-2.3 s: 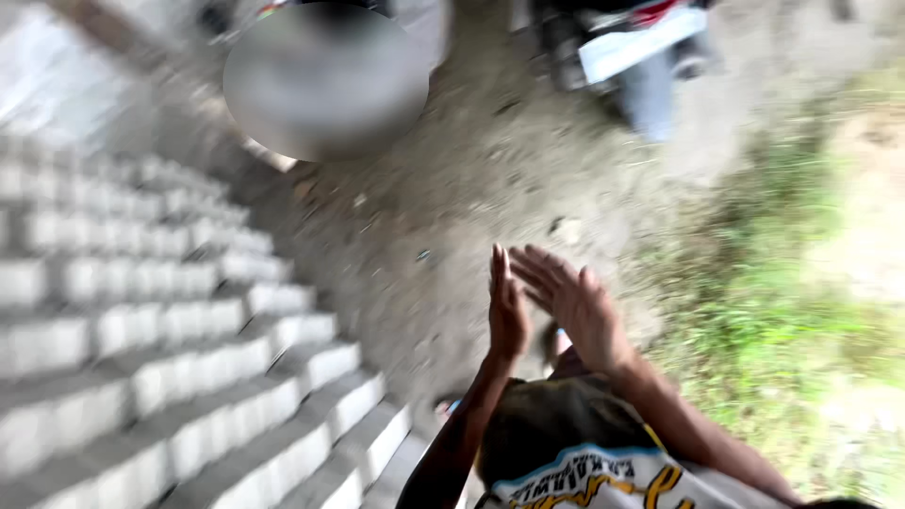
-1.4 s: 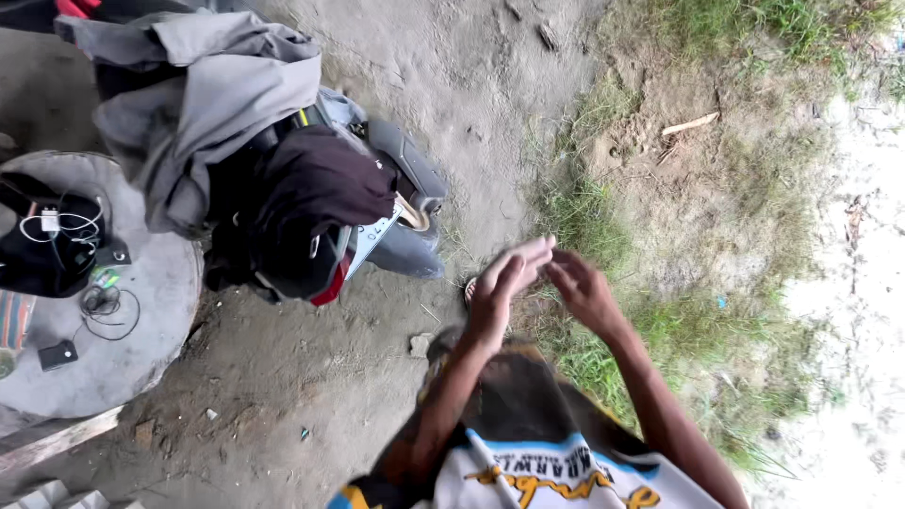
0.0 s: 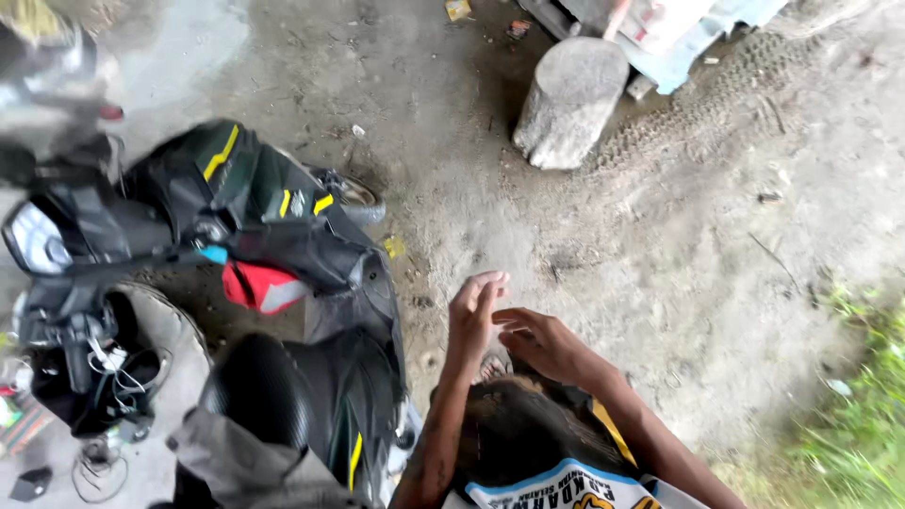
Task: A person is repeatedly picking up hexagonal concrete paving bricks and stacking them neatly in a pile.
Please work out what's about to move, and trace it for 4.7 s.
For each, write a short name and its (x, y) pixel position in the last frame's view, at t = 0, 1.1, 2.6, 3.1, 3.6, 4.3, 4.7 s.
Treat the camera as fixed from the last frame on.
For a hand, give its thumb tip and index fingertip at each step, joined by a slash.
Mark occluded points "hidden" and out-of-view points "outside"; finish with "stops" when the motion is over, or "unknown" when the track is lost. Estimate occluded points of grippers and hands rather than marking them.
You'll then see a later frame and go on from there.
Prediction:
left hand: (495, 286)/(504, 278) outside outside outside outside outside outside
right hand: (500, 341)/(487, 321) outside outside outside outside outside outside

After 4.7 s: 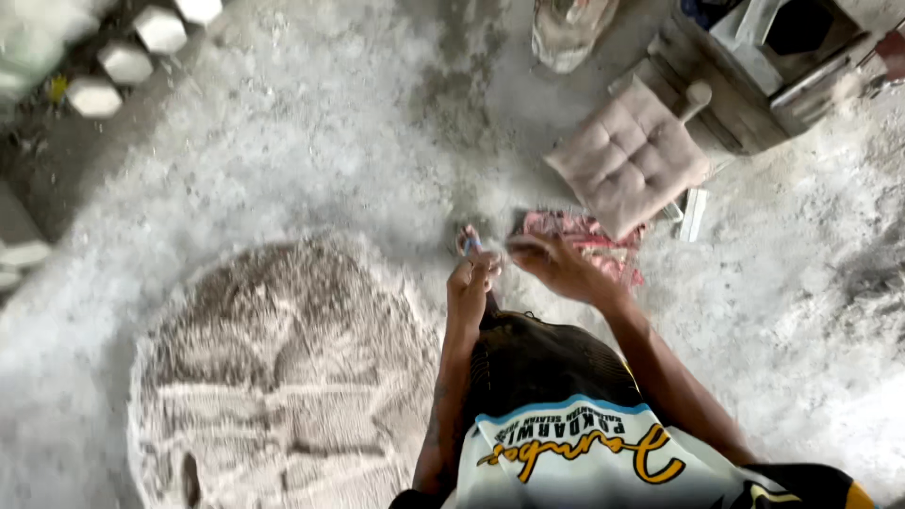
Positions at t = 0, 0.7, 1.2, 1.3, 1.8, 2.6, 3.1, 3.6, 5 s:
left hand: (482, 258)/(493, 254) outside outside outside outside outside outside outside outside
right hand: (510, 261)/(504, 249) outside outside outside outside outside outside outside outside

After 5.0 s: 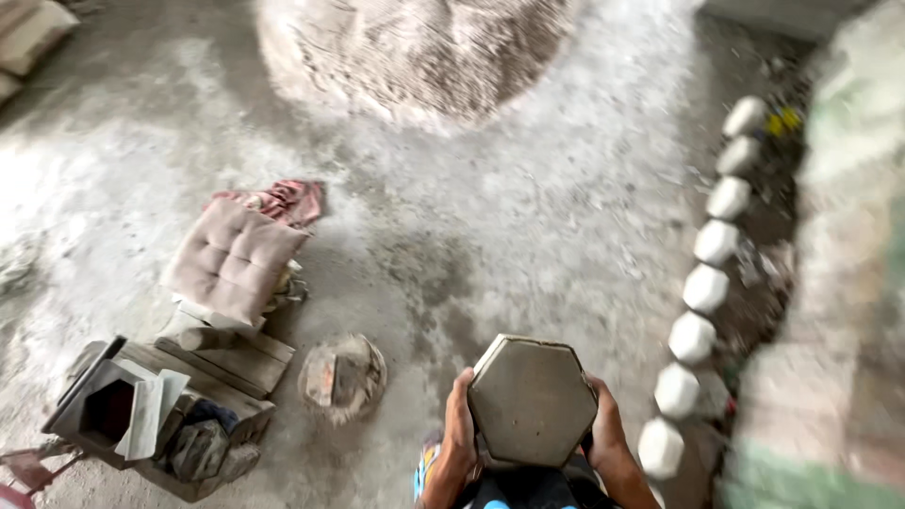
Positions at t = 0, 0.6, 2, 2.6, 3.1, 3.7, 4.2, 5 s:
gray hexagonal concrete paving brick: (530, 402) (401, 144) outside outside outside outside outside outside
left hand: (467, 369)/(481, 383) (339, 147)/(360, 156) outside outside outside outside outside outside
right hand: (587, 371)/(567, 383) (431, 120)/(429, 137) outside outside outside outside outside outside

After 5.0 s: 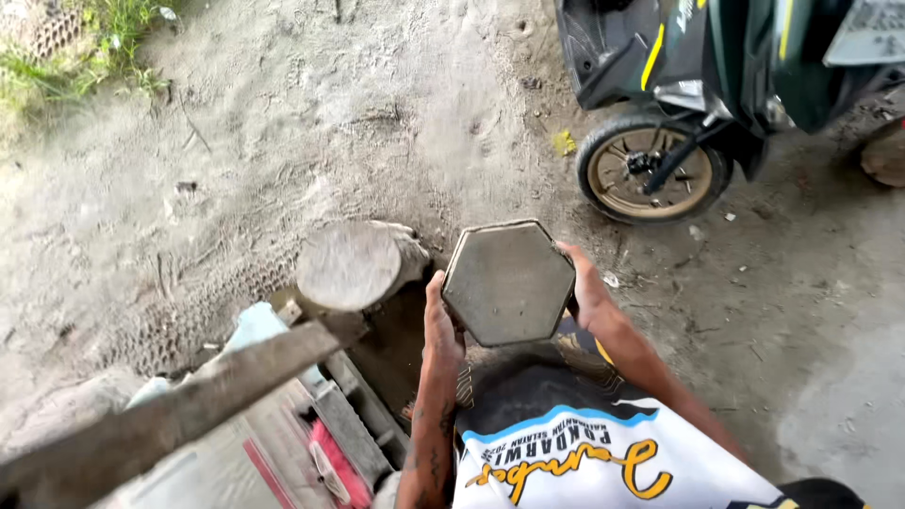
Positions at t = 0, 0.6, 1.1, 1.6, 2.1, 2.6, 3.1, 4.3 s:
gray hexagonal concrete paving brick: (508, 284) outside outside outside outside outside outside outside
left hand: (443, 262)/(467, 280) outside outside outside outside outside outside outside
right hand: (556, 239)/(544, 253) outside outside outside outside outside outside outside

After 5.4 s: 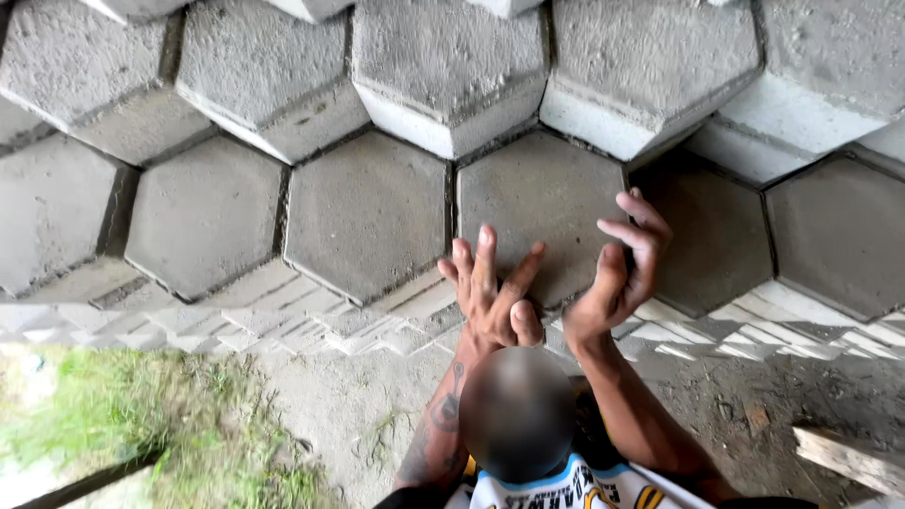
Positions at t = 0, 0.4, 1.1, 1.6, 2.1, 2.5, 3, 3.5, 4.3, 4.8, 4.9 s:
left hand: (524, 304)/(546, 245) (549, 344)/(509, 282) (512, 421)/(509, 375) outside outside outside outside outside outside outside unknown
right hand: (614, 242)/(600, 225) (621, 277)/(634, 231) (574, 410)/(572, 393) outside outside outside outside outside outside outside outside

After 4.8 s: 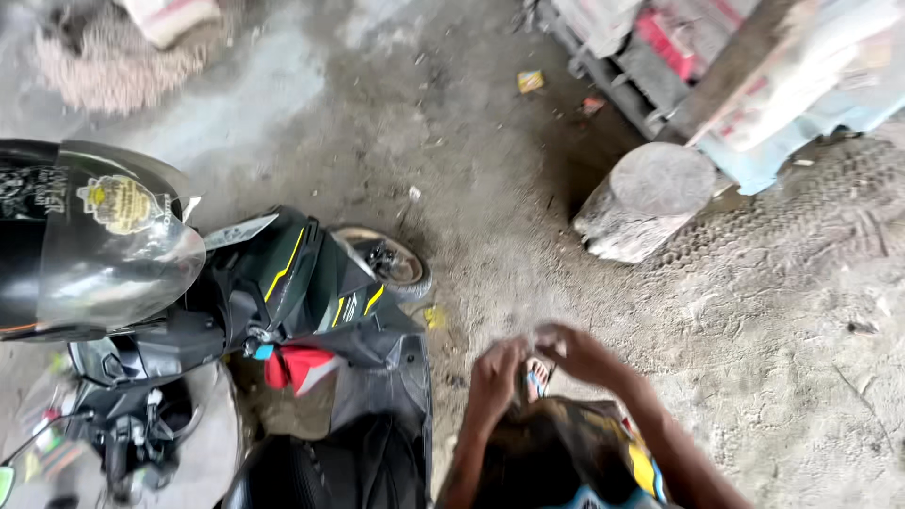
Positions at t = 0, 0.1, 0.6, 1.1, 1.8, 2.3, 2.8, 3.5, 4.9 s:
left hand: (512, 340)/(522, 337) (486, 282)/(497, 279) (386, 64)/(400, 73) outside outside outside outside outside outside
right hand: (538, 345)/(530, 335) (526, 280)/(517, 273) (418, 50)/(414, 62) outside outside outside outside outside outside

